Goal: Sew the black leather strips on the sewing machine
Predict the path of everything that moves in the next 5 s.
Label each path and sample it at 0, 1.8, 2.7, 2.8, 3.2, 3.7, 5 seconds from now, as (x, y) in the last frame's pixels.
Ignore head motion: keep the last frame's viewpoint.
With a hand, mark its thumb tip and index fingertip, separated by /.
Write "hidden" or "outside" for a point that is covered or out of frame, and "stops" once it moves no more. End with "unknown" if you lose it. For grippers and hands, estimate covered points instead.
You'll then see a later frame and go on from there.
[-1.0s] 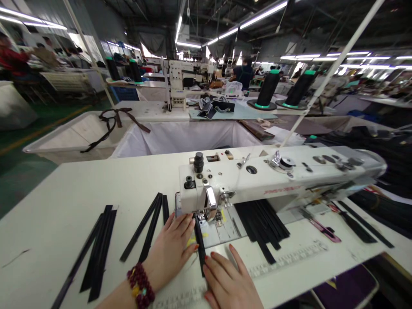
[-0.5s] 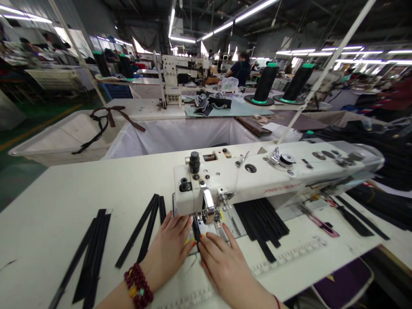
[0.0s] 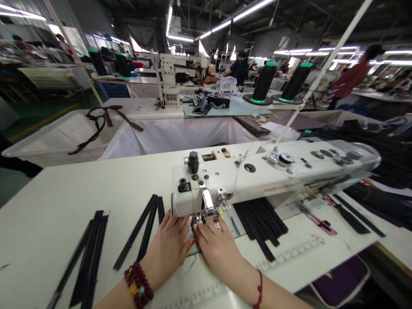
black leather strip: (194, 223) (155, 220) stops
black leather strip: hidden (199, 255) (198, 247) (199, 251) (200, 248) (196, 233) hidden
left hand: (192, 238)/(191, 231) (187, 252)/(196, 235) (191, 246)/(194, 226) (191, 253)/(196, 233) (192, 249)/(196, 229) (192, 239)/(192, 229) unknown
right hand: (200, 236)/(194, 227) (211, 306)/(201, 290) (199, 290)/(198, 274) (200, 303)/(201, 282) (201, 294)/(202, 277) (204, 253)/(197, 248) (214, 276)/(205, 269)

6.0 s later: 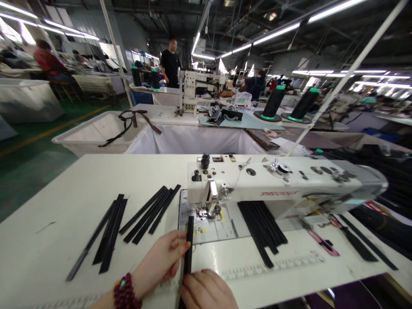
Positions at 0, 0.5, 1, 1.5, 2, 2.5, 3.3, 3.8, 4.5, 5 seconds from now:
black leather strip: (189, 246) (198, 241) (199, 243) (201, 247) (199, 231) (198, 222) (196, 215) (166, 207) stops
black leather strip: (257, 240) (257, 240) (257, 240) (257, 240) (257, 240) (257, 240) (257, 240) (233, 242) (199, 245) (199, 246)
left hand: (191, 242)/(190, 243) (189, 240)/(200, 226) (191, 239)/(198, 225) (192, 242)/(198, 228) (191, 230)/(195, 221) (192, 229)/(194, 223) (191, 205)/(196, 210) (175, 238)/(188, 230) (191, 235)/(199, 222) (191, 235)/(198, 222)
right hand: (189, 289)/(182, 286) (203, 275)/(195, 276) (207, 277)/(198, 273) (203, 291)/(199, 279) (200, 260)/(199, 252) (203, 238)/(196, 230) (254, 260)/(255, 248) unknown

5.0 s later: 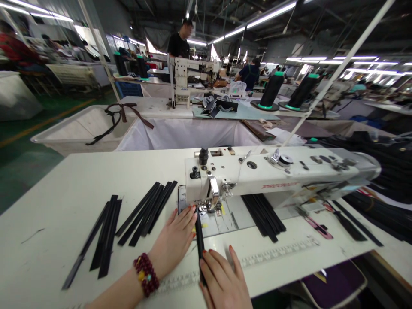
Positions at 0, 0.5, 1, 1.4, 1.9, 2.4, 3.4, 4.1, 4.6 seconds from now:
black leather strip: (200, 242) (201, 240) (199, 225) (197, 215) (196, 211) (187, 207) (200, 233) (201, 239) (200, 229)
left hand: (191, 232)/(198, 218) (192, 234)/(198, 220) (192, 224)/(193, 221) (192, 220)/(191, 224) (189, 206)/(193, 210) unknown
right hand: (201, 279)/(199, 265) (202, 284)/(201, 268) (196, 252)/(198, 241) (202, 233)/(196, 226) (202, 225)/(195, 219) (201, 226)/(195, 219) (210, 266)/(200, 256) (203, 278)/(200, 266) (201, 257)/(200, 248)

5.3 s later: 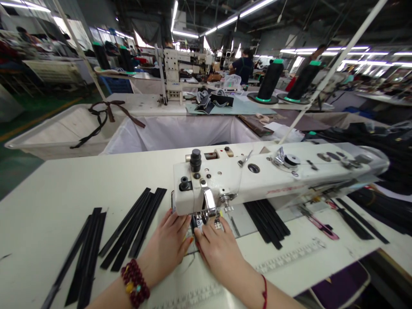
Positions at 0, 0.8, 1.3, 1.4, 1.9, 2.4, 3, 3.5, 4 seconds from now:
black leather strip: (195, 223) (187, 221) (183, 219) (182, 219) (158, 211) stops
black leather strip: hidden hidden (259, 220) (260, 220) (219, 269) (199, 255) (199, 252) (199, 258) (197, 242)
left hand: (190, 236)/(190, 228) (191, 232)/(189, 228) (186, 209)/(191, 212) (180, 214)/(185, 215) (186, 242)/(197, 231) (183, 248)/(195, 231) (187, 243)/(194, 227) (190, 251)/(196, 232) (190, 238)/(192, 225)
right hand: (200, 237)/(195, 230) (259, 245)/(254, 230) (268, 233)/(268, 232) (271, 231)/(271, 234) outside/(227, 304) (209, 291)/(201, 287) (209, 290)/(199, 287) outside/(202, 298) (195, 284)/(197, 268)

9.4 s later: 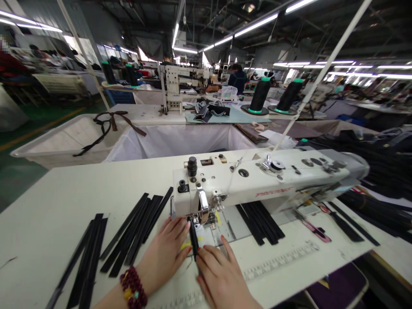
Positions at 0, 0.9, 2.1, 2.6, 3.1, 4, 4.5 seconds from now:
black leather strip: (194, 239) (193, 221) (183, 222) (160, 214) stops
black leather strip: hidden hidden (248, 217) (226, 236) (196, 262) stops
left hand: (188, 245)/(193, 226) (188, 241)/(191, 229) (179, 219)/(185, 220) (181, 263)/(195, 248) (185, 256)/(193, 239) (188, 246)/(195, 229) (189, 258)/(195, 240)
right hand: (194, 271)/(193, 259) (195, 232)/(190, 225) (262, 232)/(257, 236) unknown

